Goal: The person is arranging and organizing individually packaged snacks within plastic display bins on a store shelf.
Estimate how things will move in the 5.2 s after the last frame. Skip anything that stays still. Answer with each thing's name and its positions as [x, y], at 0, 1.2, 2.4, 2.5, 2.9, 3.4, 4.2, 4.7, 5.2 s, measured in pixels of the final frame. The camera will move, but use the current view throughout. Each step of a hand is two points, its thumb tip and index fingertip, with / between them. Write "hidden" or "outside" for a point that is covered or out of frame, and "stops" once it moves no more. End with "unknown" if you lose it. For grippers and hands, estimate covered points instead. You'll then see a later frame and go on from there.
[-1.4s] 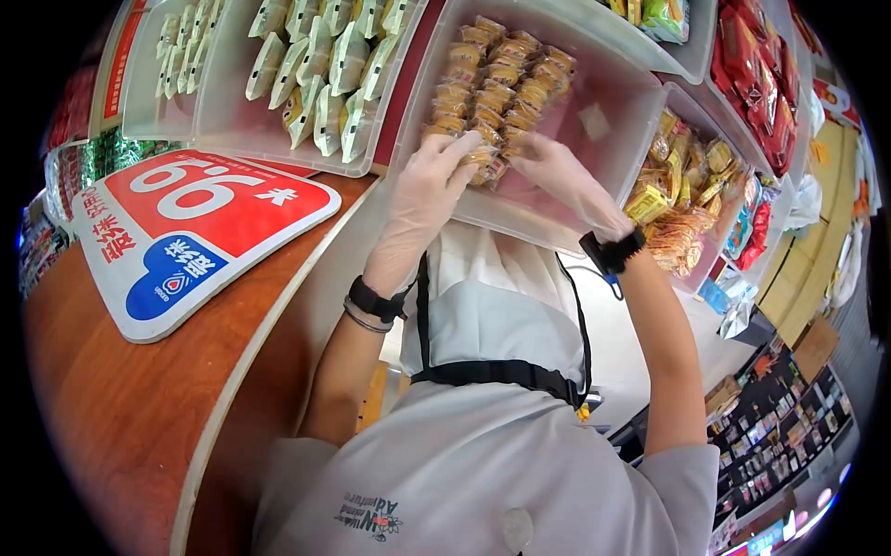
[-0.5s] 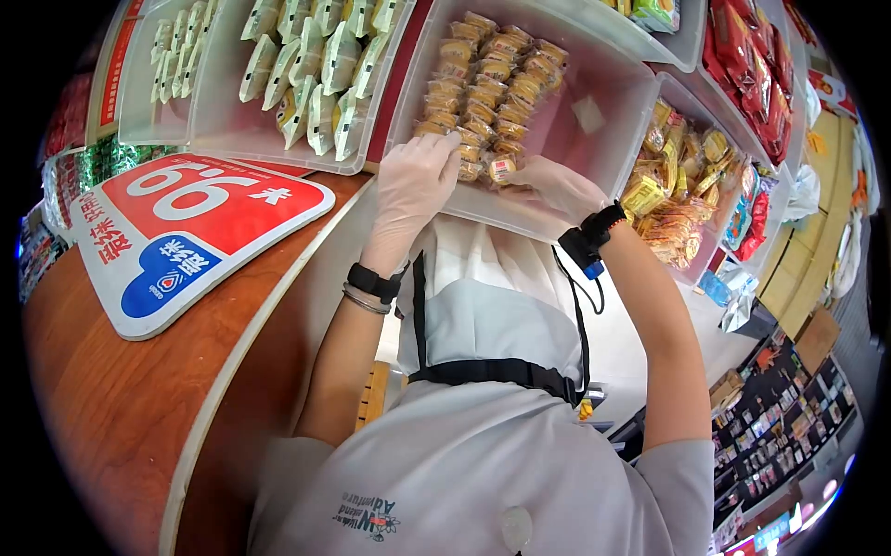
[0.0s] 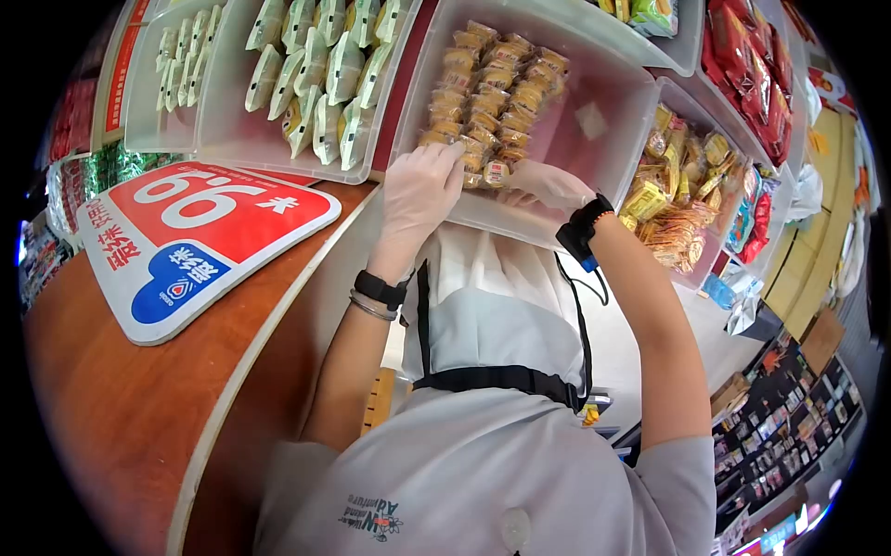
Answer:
thick stack of orange-edged biscuit packets: hidden [677, 231] [708, 236] [718, 234] [711, 195] [653, 193] [572, 95] [572, 93] [584, 91]
left hand: [458, 164]/[459, 150] [670, 256]/[692, 219] [760, 253]/[746, 199] [769, 263]/[764, 207] [758, 211]/[745, 174] [695, 200]/[674, 154] [562, 89]/[577, 94] [560, 82]/[578, 95] [569, 84]/[583, 96]
right hand: [501, 177]/[503, 197] [679, 259]/[717, 234] [736, 264]/[740, 233] [730, 255]/[736, 219] [755, 244]/[747, 203] [667, 227]/[673, 173] [588, 93]/[590, 71] [587, 86]/[588, 75] [621, 112]/[625, 85]

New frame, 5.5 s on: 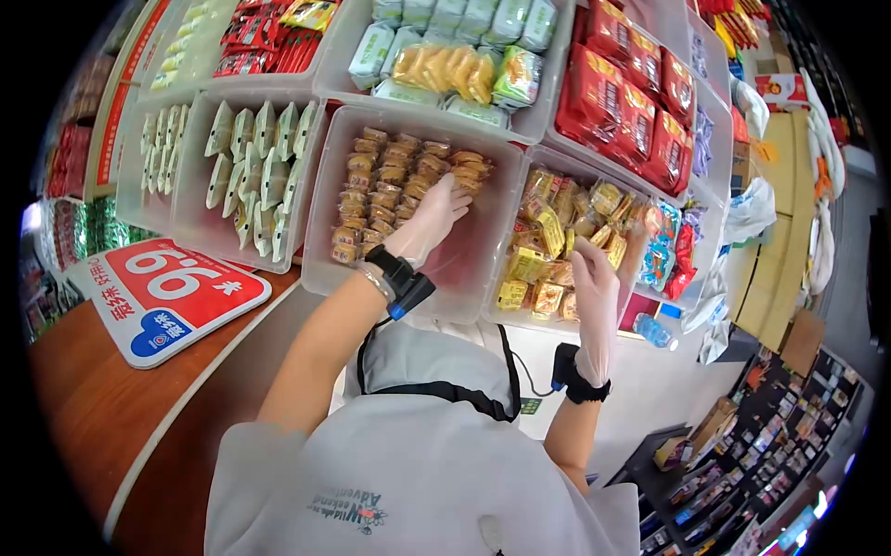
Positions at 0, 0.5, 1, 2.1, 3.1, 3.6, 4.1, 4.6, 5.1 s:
small stack of round biscuit packets: hidden [588, 311] [596, 301] [571, 294] [476, 248] [466, 202] [465, 196] [463, 199] [461, 202]
few round biscuit packets: hidden hidden hidden hidden [583, 314] [583, 314] [589, 314] [565, 304] [582, 312]
left hand: [450, 170]/[457, 181] [480, 201]/[479, 175] [541, 262]/[547, 243] [571, 289]/[562, 271] [473, 260]/[478, 227] [460, 210]/[462, 185] [465, 207]/[462, 183] [535, 255]/[544, 235] [569, 282]/[583, 261]
right hand: [573, 253]/[577, 239] [609, 302]/[612, 290] [604, 296]/[615, 299] [581, 311]/[605, 285] [493, 266]/[500, 235] [525, 276]/[527, 263] [590, 304]/[598, 299] [562, 303]/[582, 301] [583, 318]/[593, 308]

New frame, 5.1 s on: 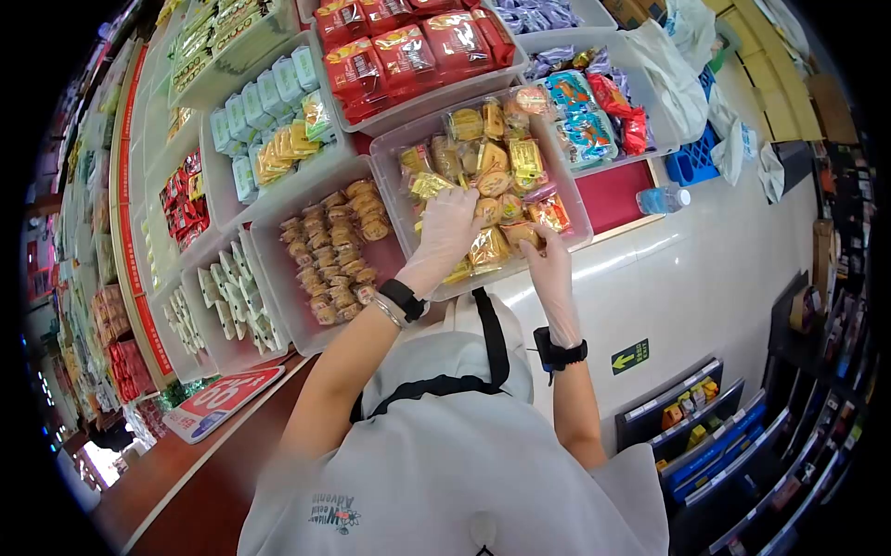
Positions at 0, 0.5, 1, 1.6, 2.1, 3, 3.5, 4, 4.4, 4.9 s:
few round biscuit packets: [522, 235] [512, 235] [442, 244] [390, 264] [390, 275] [385, 236] [372, 224] [376, 240] stops
round biscuit packet with orange edge: hidden hidden hidden hidden hidden [486, 184] [499, 189] [495, 200] [441, 235] [354, 260]
left hand: [480, 219]/[474, 191] [478, 215]/[479, 206] [447, 245]/[444, 218] [385, 273]/[382, 247] [378, 269]/[379, 253] [386, 242]/[373, 225] [376, 227]/[365, 215] [416, 238]/[417, 213] [443, 263]/[435, 225] [353, 265]/[344, 244]
right hand: [524, 240]/[532, 224] [518, 241]/[521, 214] [457, 241]/[454, 225] [400, 262]/[394, 238] [403, 262]/[396, 244] [478, 257]/[473, 247] [495, 195]/[508, 172] [490, 199]/[493, 179] [440, 234]/[432, 210] [509, 147]/[529, 141]

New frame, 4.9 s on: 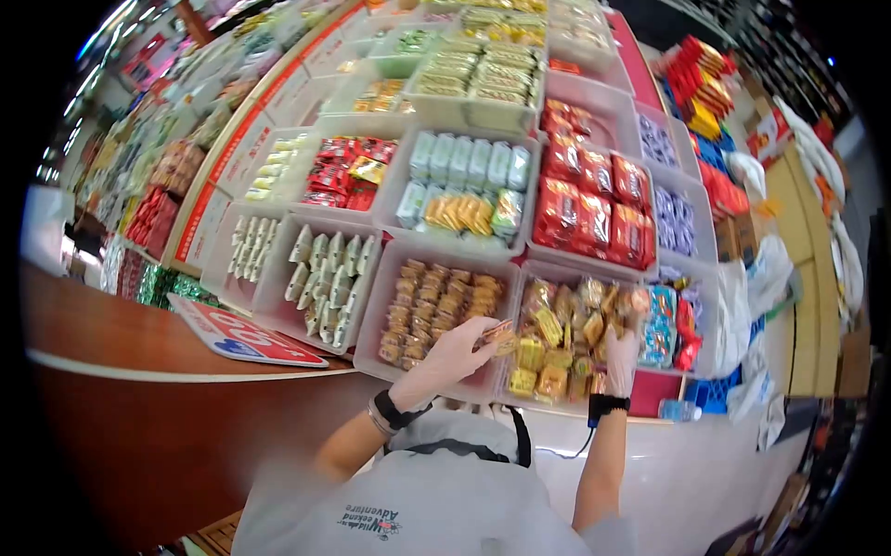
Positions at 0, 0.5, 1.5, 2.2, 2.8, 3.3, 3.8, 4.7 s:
round biscuit packet with orange edge: [500, 338] [452, 328] [442, 331] [470, 326] [455, 320] [472, 326] [480, 331] [472, 336]
yellow square cake packet: hidden hidden [490, 325] [499, 325] [605, 358] [611, 359] stops
left hand: [498, 341]/[497, 322] [444, 325]/[442, 312] [431, 326]/[425, 325] [458, 324]/[451, 325] [439, 317]/[435, 320] [457, 325]/[451, 326] [466, 330]/[460, 330] [459, 332]/[452, 331]
right hand: [611, 324]/[623, 327] [600, 329]/[615, 327] [501, 332]/[511, 303] [517, 340]/[514, 323] [601, 378]/[600, 366] [600, 369]/[599, 368] [576, 363]/[592, 365] [553, 345]/[547, 324]

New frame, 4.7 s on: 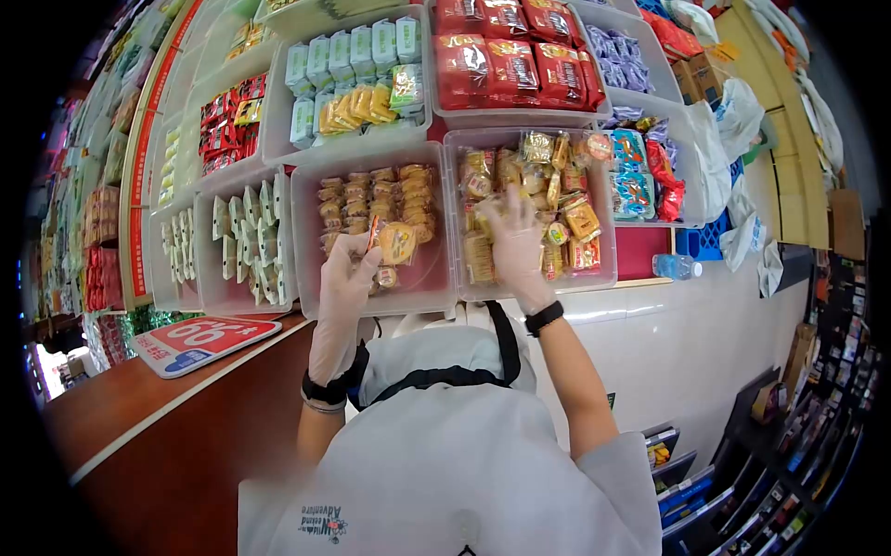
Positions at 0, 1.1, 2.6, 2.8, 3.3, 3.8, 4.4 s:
round biscuit packet with orange edge: [394, 242] [418, 240] [424, 249] [429, 252] [432, 249] [462, 221] [443, 216]
round biscuit packet with red label: [599, 146] [599, 146] [599, 146] [599, 146] [595, 145] [563, 179] [473, 217]
left hand: [376, 243]/[369, 245] [400, 243]/[398, 233] [401, 237]/[397, 210] [413, 240]/[415, 212] [410, 244]/[414, 224] [433, 215]/[436, 203] [429, 221]/[427, 204]
right hand: [507, 220]/[492, 197] [480, 263]/[487, 249] [550, 199]/[563, 181] [554, 201]/[563, 185] [582, 144]/[607, 138] [575, 174]/[594, 141] [483, 228]/[492, 179]

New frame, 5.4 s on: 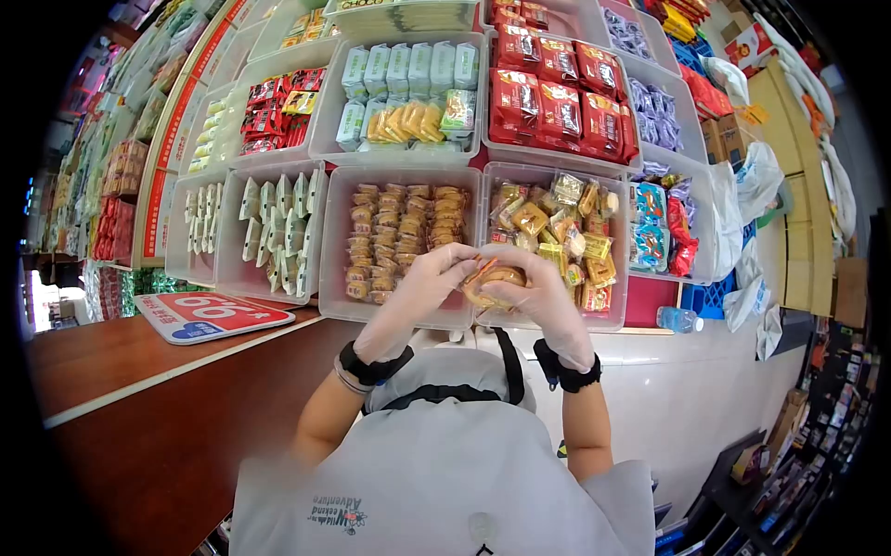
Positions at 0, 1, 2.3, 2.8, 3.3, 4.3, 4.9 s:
round biscuit packet with orange edge: [486, 284] [456, 277] [446, 269] [444, 264] [448, 270] [389, 260] [363, 287]
round biscuit packet with red label: [498, 285] [461, 276] [448, 272] [445, 266] [445, 256] stops
clear-wrapped round biscuit: hidden hidden hidden hidden [610, 205] [547, 226] [440, 279]
left hand: [472, 259]/[478, 250] [451, 273]/[452, 249] [434, 262]/[440, 256] [435, 261]/[439, 251] [443, 269]/[441, 263] [376, 260]/[373, 250] [354, 290]/[351, 278]
right hand: [490, 284]/[486, 249] [597, 195]/[611, 185] [606, 204]/[613, 185] [604, 205]/[612, 188] [617, 206]/[623, 184] [547, 240]/[550, 224] [440, 271]/[444, 264]

